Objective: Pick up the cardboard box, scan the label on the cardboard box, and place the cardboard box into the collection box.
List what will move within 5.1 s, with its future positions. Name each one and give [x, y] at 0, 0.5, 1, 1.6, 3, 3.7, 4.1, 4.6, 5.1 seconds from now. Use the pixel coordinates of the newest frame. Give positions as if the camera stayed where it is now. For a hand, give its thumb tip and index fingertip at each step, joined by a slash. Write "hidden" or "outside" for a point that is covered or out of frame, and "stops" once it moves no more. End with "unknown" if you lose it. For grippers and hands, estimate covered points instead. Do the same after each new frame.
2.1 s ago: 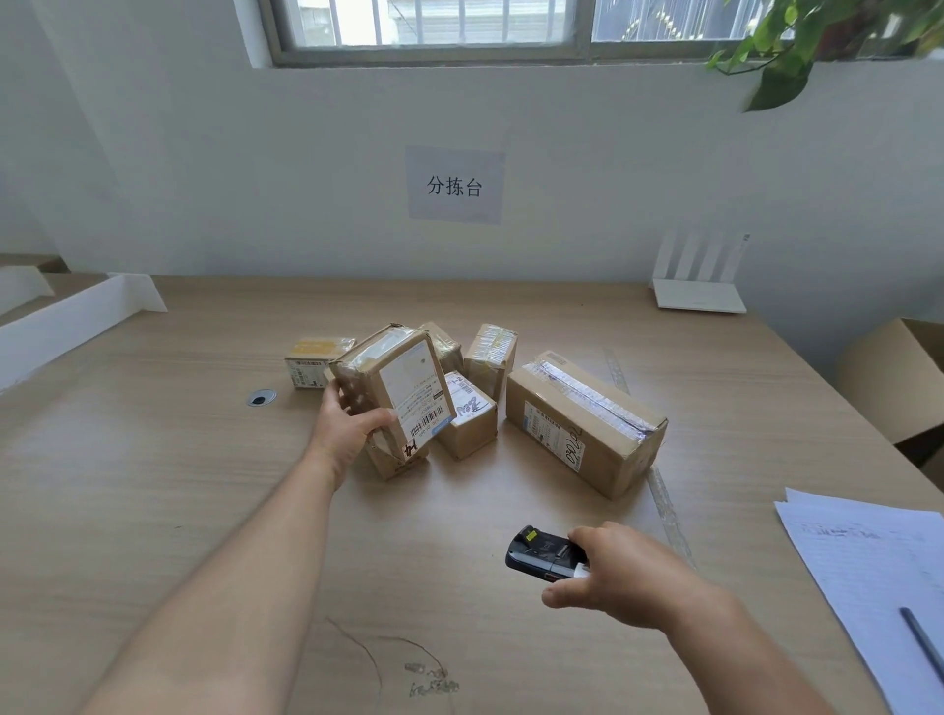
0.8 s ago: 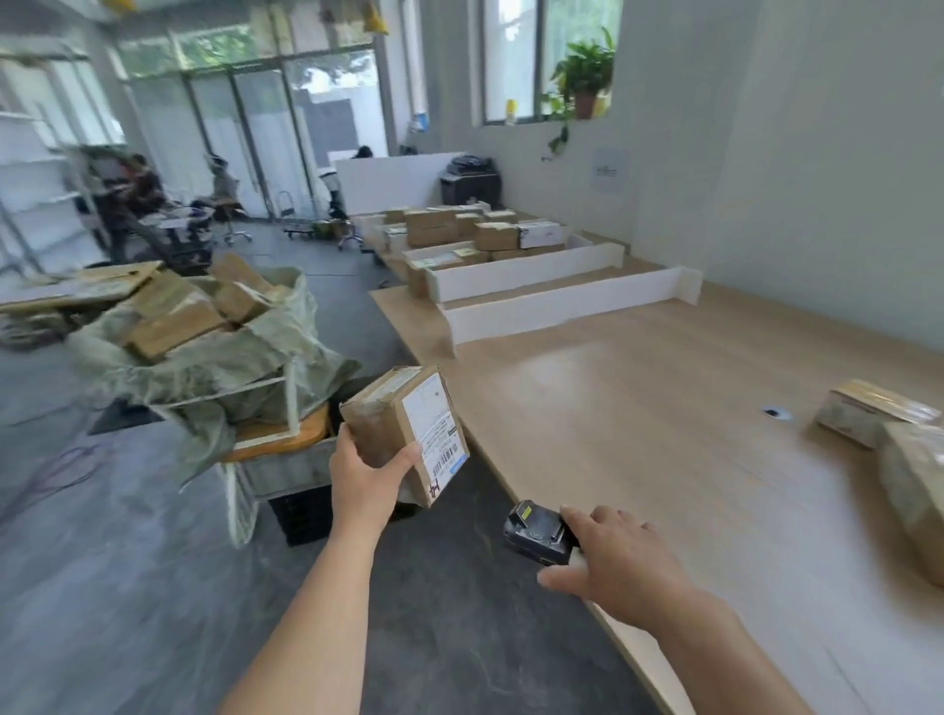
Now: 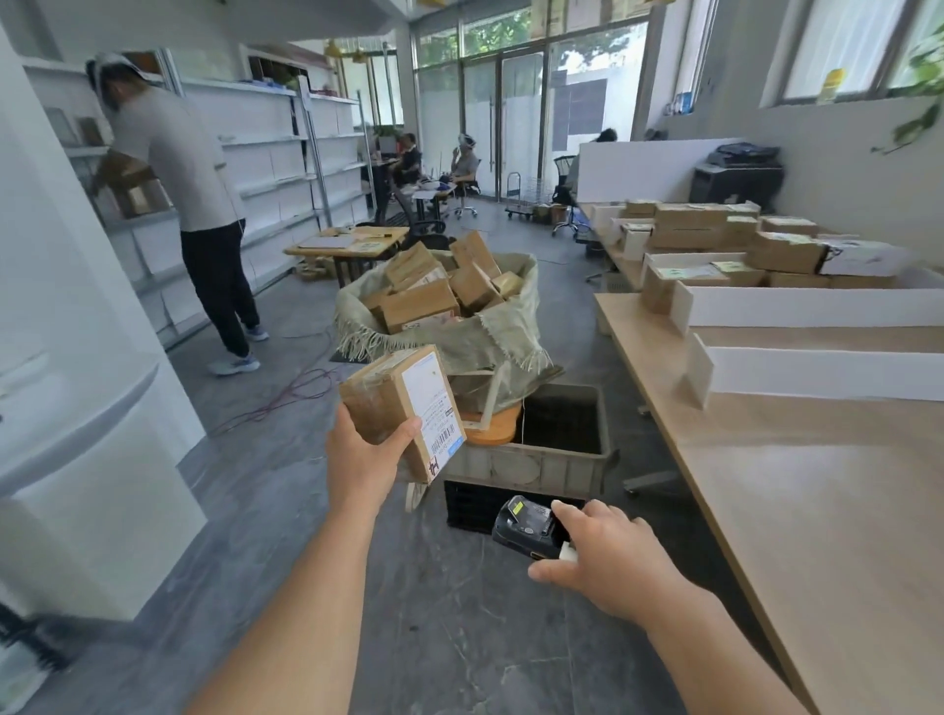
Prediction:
black handheld barcode scanner: [533, 529] [569, 387] [553, 307] [541, 266] [762, 391] outside hidden hidden hidden
flat cardboard box with white label: [404, 413] [468, 303] [465, 225] [478, 231] hidden hidden hidden hidden hidden
left hand: [419, 417]/[363, 393] [488, 301]/[438, 288] [478, 233]/[437, 205] [476, 231]/[457, 205] [724, 334]/[721, 297] outside unknown
right hand: [525, 556]/[550, 488] [566, 398]/[580, 364] [548, 315]/[563, 296] [536, 271]/[551, 255] [739, 391]/[786, 392] outside unknown

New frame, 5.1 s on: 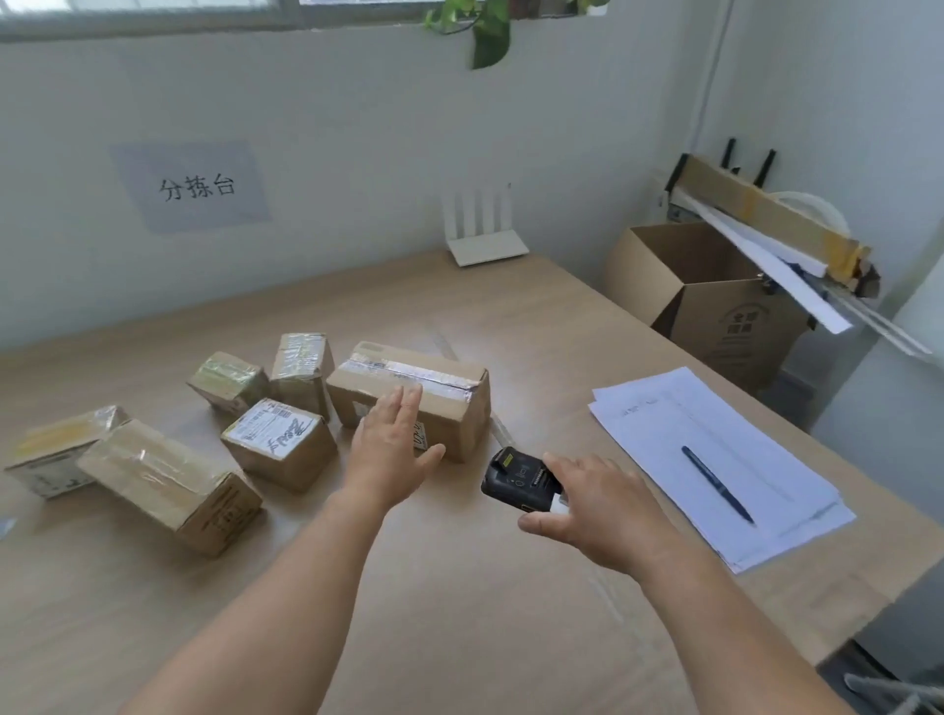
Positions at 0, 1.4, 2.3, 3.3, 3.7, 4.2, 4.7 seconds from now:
black handheld barcode scanner: [522, 481] [532, 437] [522, 462] [427, 552] [445, 577] [459, 584] [456, 574]
large cardboard box with purple-printed tape: [410, 398] [422, 408] [404, 402] [138, 525] [131, 526] [126, 533] [126, 549]
left hand: [441, 437]/[413, 376] [427, 423]/[386, 367] [419, 408]/[361, 355] [177, 568]/[12, 532] [177, 568]/outside [178, 571]/outside [188, 584]/outside
right hand: [516, 504]/[540, 458] [530, 455]/[541, 427] [513, 484]/[534, 458] [420, 573]/[468, 547] [445, 596]/[491, 566] [463, 614]/[503, 574] [462, 614]/[485, 560]

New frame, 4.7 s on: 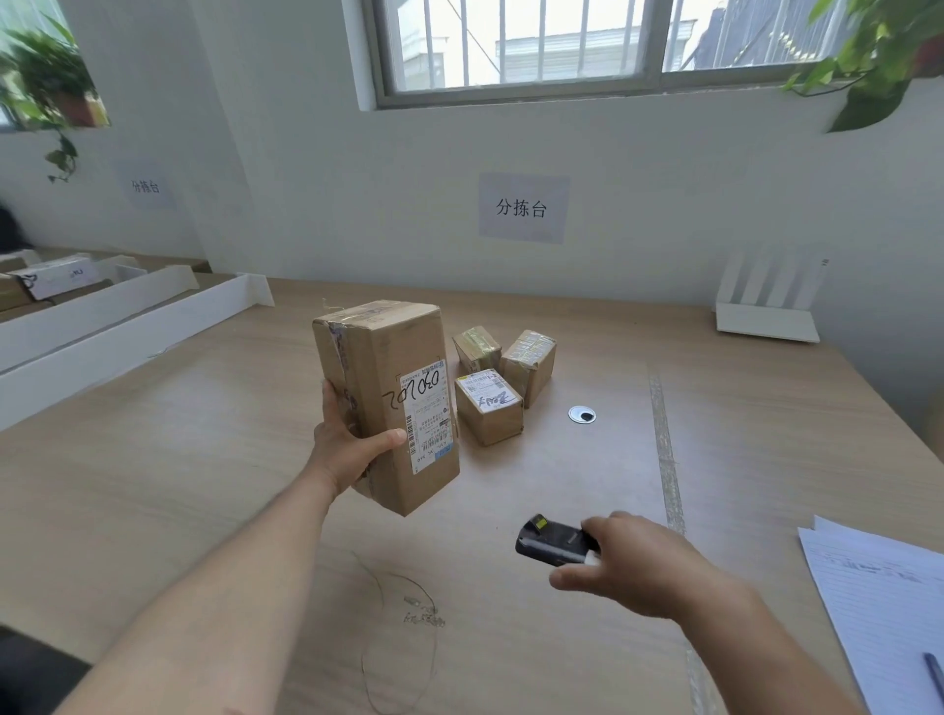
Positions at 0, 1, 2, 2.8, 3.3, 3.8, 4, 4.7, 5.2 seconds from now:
black handheld barcode scanner: [556, 543] [214, 610] outside outside outside outside outside outside outside
large cardboard box with purple-printed tape: [388, 404] outside outside outside outside hidden hidden hidden outside
left hand: [406, 435]/[330, 378] outside unknown
right hand: [544, 568]/[586, 554] [195, 659]/[236, 567] outside outside outside outside outside outside outside

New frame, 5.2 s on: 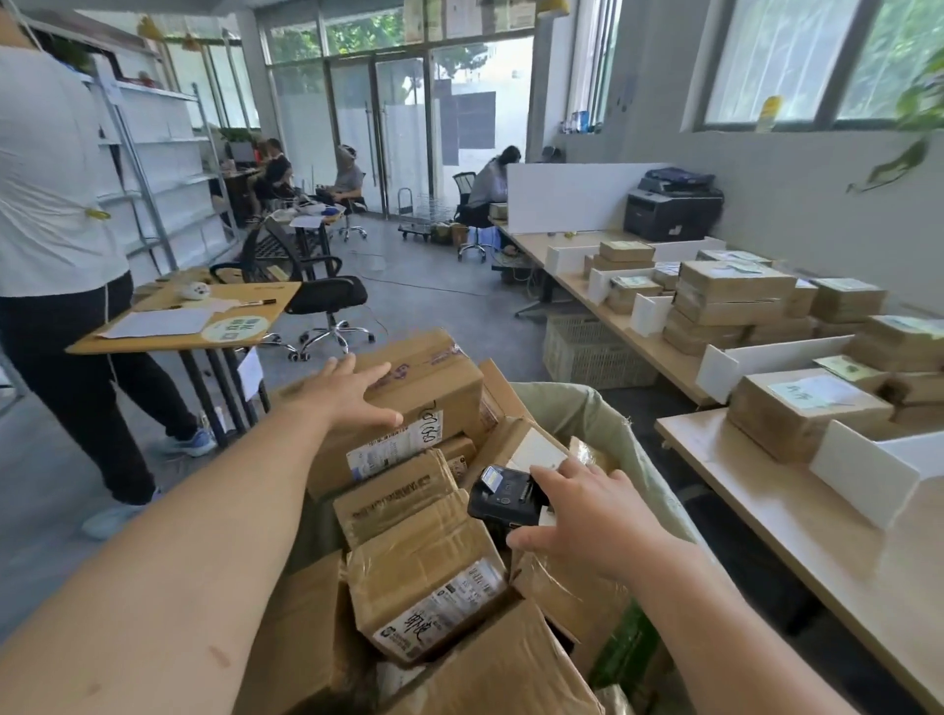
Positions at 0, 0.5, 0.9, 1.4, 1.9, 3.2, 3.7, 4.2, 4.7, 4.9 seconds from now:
black handheld barcode scanner: [509, 497] [514, 492] [572, 540] outside hidden hidden hidden hidden hidden hidden
large cardboard box with purple-printed tape: [386, 408] [384, 422] stops
left hand: [399, 418]/[385, 358] [391, 417]/[382, 389] [465, 441]/[447, 382] [820, 689]/[717, 552] unknown
right hand: [503, 528]/[526, 471] [507, 525]/[534, 468] [569, 576]/[592, 503] outside unknown

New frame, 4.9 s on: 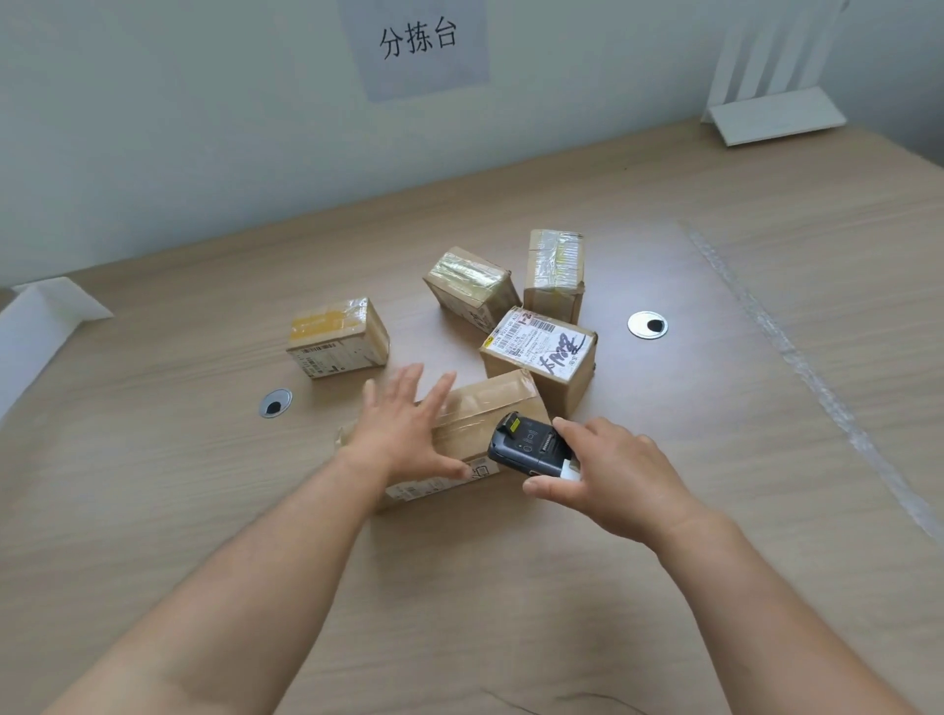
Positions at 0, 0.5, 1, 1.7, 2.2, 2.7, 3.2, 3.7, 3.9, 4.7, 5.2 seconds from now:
black handheld barcode scanner: [531, 447] [470, 528] outside outside outside outside outside outside outside hidden hidden
long narrow cardboard box: [443, 438] [361, 442] [33, 603] outside outside outside outside hidden hidden hidden hidden
left hand: [464, 471]/[444, 370] [351, 500]/[311, 449] outside outside outside outside outside unknown
right hand: [520, 470]/[549, 417] [450, 565]/[500, 521] outside outside outside outside outside outside outside unknown

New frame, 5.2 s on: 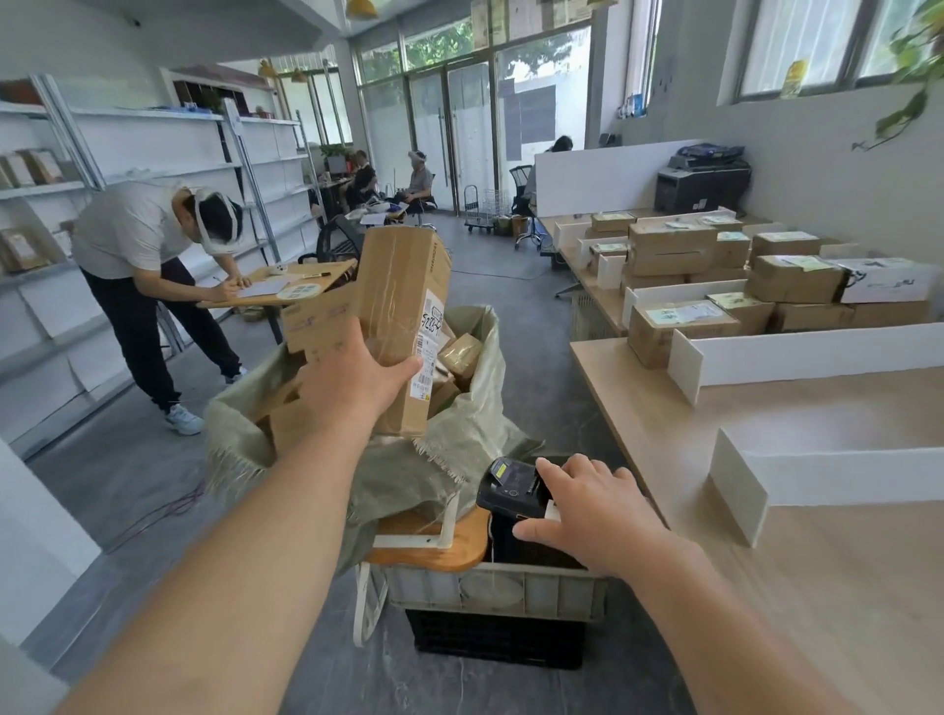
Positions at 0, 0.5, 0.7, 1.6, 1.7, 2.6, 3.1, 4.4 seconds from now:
black handheld barcode scanner: [516, 491] [549, 409] [556, 410] [756, 609] outside hidden hidden hidden
long narrow cardboard box: [401, 327] [455, 315] [458, 338] [458, 364] [458, 364] hidden hidden hidden
left hand: [427, 353]/[365, 326] [469, 325]/[423, 317] [456, 350]/[433, 351] [660, 547]/[643, 478] [731, 617]/[710, 526] unknown
right hand: [511, 511]/[536, 444] [544, 425]/[562, 382] [550, 423]/[572, 381] [739, 638]/[812, 600] outside unknown

